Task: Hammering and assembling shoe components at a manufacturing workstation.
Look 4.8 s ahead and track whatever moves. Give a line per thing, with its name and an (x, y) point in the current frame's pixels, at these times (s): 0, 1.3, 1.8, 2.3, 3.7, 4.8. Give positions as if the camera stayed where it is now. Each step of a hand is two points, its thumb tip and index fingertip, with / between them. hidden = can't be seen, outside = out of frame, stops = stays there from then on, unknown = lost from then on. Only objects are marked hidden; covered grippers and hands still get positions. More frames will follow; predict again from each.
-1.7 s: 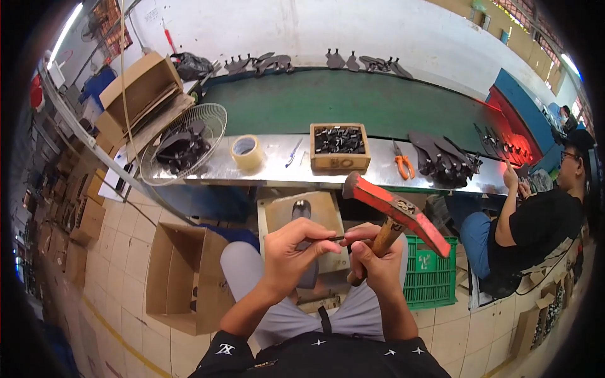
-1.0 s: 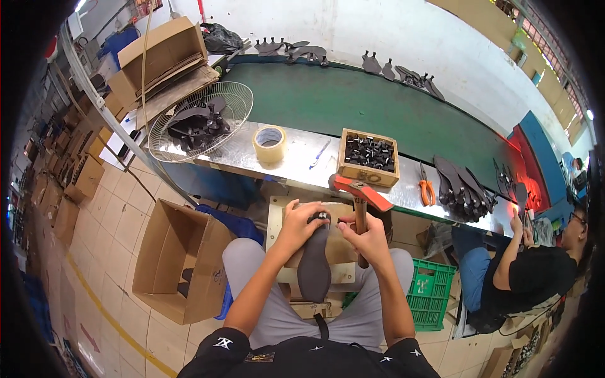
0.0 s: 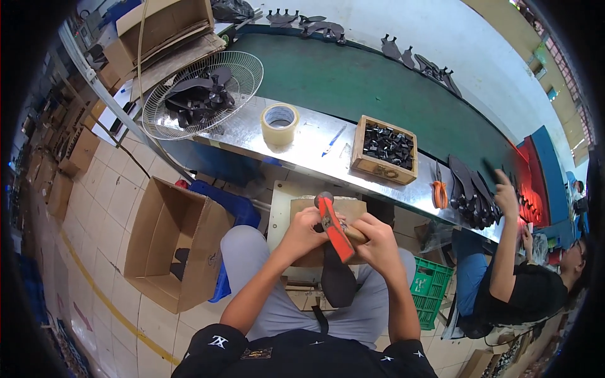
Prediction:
red-headed hammer with wooden handle: (340, 228) (366, 237) (369, 237) (345, 230) (360, 242) (360, 242)
dark shoe sole with pale heel: (337, 269) (338, 268) (340, 269) (323, 322) (387, 343) (384, 344)
small black heel tip: hidden hidden (337, 224) (332, 269) (383, 325) (375, 322)
left hand: (338, 232)/(341, 216) (336, 236)/(323, 191) (338, 231)/(338, 211) (332, 282)/(327, 282) (378, 336)/(376, 351) (377, 331)/(374, 345)
right hand: (357, 240)/(349, 226) (362, 263)/(367, 243) (372, 256)/(375, 239) (355, 249)/(353, 229) (411, 317)/(373, 330) (401, 322)/(369, 306)

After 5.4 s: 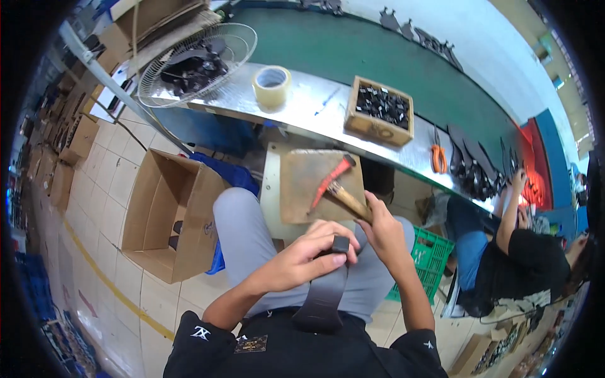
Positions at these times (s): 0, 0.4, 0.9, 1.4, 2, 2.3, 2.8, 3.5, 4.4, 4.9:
red-headed hammer with wooden handle: (342, 193) (404, 172) (366, 182) (386, 178) (329, 191) (333, 198) (333, 198) (333, 198) (331, 192) (427, 269)
dark shoe sole with pale heel: (325, 288) (335, 209) (340, 215) (340, 211) (345, 318) (351, 323) (402, 274) (429, 296) stops
dark high-heel shoe sole: hidden hidden hidden hidden hidden hidden hidden (493, 174) (306, 240) (341, 225)
small black heel tip: (340, 244) (327, 161) (328, 165) (327, 164) (354, 273) (361, 279) hidden hidden hidden hidden
left hand: (344, 265)/(351, 259) (330, 173)/(329, 160) (331, 189)/(326, 160) (327, 176)/(323, 159) (353, 289)/(347, 294) (361, 296)/(359, 299) (387, 235)/(386, 204) (362, 240)/(364, 215) (323, 228)/(260, 170) (341, 175)/(329, 137)
right hand: (356, 225)/(367, 194) (399, 211)/(396, 197) (366, 220)/(371, 202) (384, 220)/(386, 201) (355, 222)/(356, 199) (377, 242)/(372, 237) (400, 293)/(403, 270) (491, 176)/(498, 175) (350, 224)/(367, 198) (402, 267)/(395, 267)

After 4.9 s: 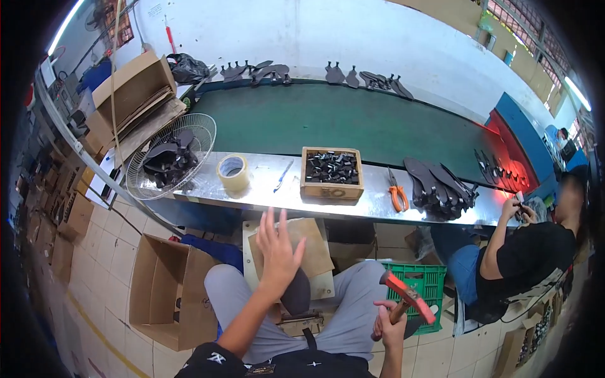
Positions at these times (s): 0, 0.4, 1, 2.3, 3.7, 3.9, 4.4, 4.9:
red-headed hammer with wooden handle: (405, 302) (402, 301) (418, 270) (277, 232) (301, 242) (350, 236) (295, 241) (294, 266)
dark high-heel shoe sole: (295, 285) (295, 285) (295, 285) (296, 277) (302, 278) (302, 276) (314, 324) (317, 371)
small black heel tip: hidden hidden (344, 240) hidden (285, 236) (283, 238) (302, 284) (319, 339)
left hand: (300, 241)/(280, 212) (321, 175)/(323, 175) (341, 242)/(343, 241) (286, 244)/(280, 233) (292, 251)/(256, 214) (289, 252)/(260, 216) (298, 295)/(293, 287) (314, 352)/(326, 353)
right hand: (381, 307)/(376, 308) (381, 306)/(374, 310) (382, 275)/(378, 268) (292, 239)/(286, 229) (311, 273)/(309, 250) (331, 268)/(332, 237) (314, 259)/(311, 234) (321, 350)/(312, 332)

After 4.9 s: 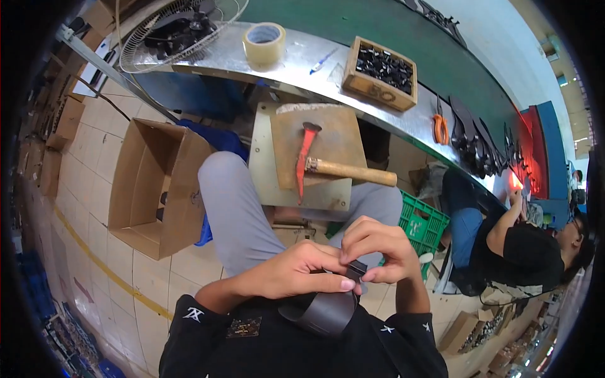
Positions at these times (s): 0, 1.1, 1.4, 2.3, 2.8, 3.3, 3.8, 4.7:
red-headed hammer with wooden handle: (326, 167) (326, 167) (326, 167) (314, 166) (386, 235) (391, 217) (435, 218) (402, 175)
dark high-heel shoe sole: (329, 304) (188, 11) stops
dark high-heel shoe sole: hidden hidden (491, 149) (292, 217) (316, 169) stops
small black heel tip: hidden hidden hidden hidden hidden hidden (415, 129) (352, 184)
left hand: (350, 287)/(358, 289) (185, 33)/(161, 26) (285, 93)/(279, 76) (312, 177)/(306, 132) (352, 92)/(348, 63) (372, 64)/(368, 59) (409, 125)/(410, 120) (354, 199)/(353, 133)
right hand: (360, 286)/(348, 259) (477, 176)/(480, 175) (498, 164)/(502, 170) (342, 193)/(354, 166) (376, 244)/(381, 244) (380, 217)/(384, 208) (410, 214)/(412, 201) (357, 195)/(359, 180)

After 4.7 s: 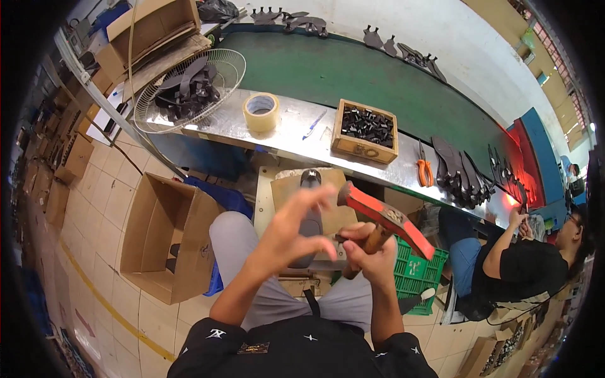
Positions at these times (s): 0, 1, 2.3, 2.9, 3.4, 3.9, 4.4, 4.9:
red-headed hammer with wooden handle: (384, 225) (316, 194) (349, 198) (321, 216) stops
dark high-heel shoe sole: (310, 217) (310, 240) (314, 241) (322, 327) (337, 331) (186, 73) (181, 77) (181, 77)
dark high-heel shoe sole: hidden hidden hidden hidden hidden hidden (470, 166) (377, 218)
small black heel tip: (340, 238) hidden (315, 197) (329, 286) (356, 303) hidden hidden hidden
left hand: (341, 250)/(336, 196) (312, 201)/(309, 188) (312, 212)/(312, 193) (328, 299)/(339, 307) (348, 318)/(352, 331) (173, 83)/(160, 83) (308, 168)/(314, 169) (316, 156)/(323, 144)
right hand: (345, 246)/(346, 234) (319, 204)/(318, 189) (345, 220)/(348, 199) (340, 300)/(327, 274) (361, 309)/(350, 296) (424, 199)/(416, 199) (478, 172)/(485, 166) (381, 195)/(365, 191)

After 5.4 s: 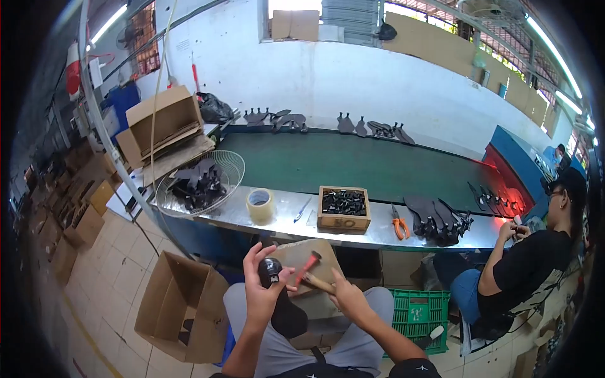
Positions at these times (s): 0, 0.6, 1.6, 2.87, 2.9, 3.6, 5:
red-headed hammer with wooden handle: (312, 278) (394, 325) (407, 260) (314, 245) (313, 245) (325, 237) (315, 259)
dark high-heel shoe sole: (284, 302) (323, 267) (323, 267) (316, 292) (316, 291) (317, 291) (311, 327)
small black heel tip: hidden hidden (356, 256) (308, 258) (307, 257) (309, 257) (317, 294)
left hand: (287, 270)/(263, 244) (341, 209)/(339, 202) (347, 260)/(349, 252) (310, 261)/(305, 253) (309, 262)/(305, 253) (310, 264)/(308, 253) (318, 303)/(320, 300)
right hand: (329, 300)/(332, 273) (378, 332)/(373, 338) (375, 267)/(371, 260) (317, 256)/(313, 248) (318, 256)/(313, 250) (327, 258)/(326, 250) (329, 273)/(324, 255)

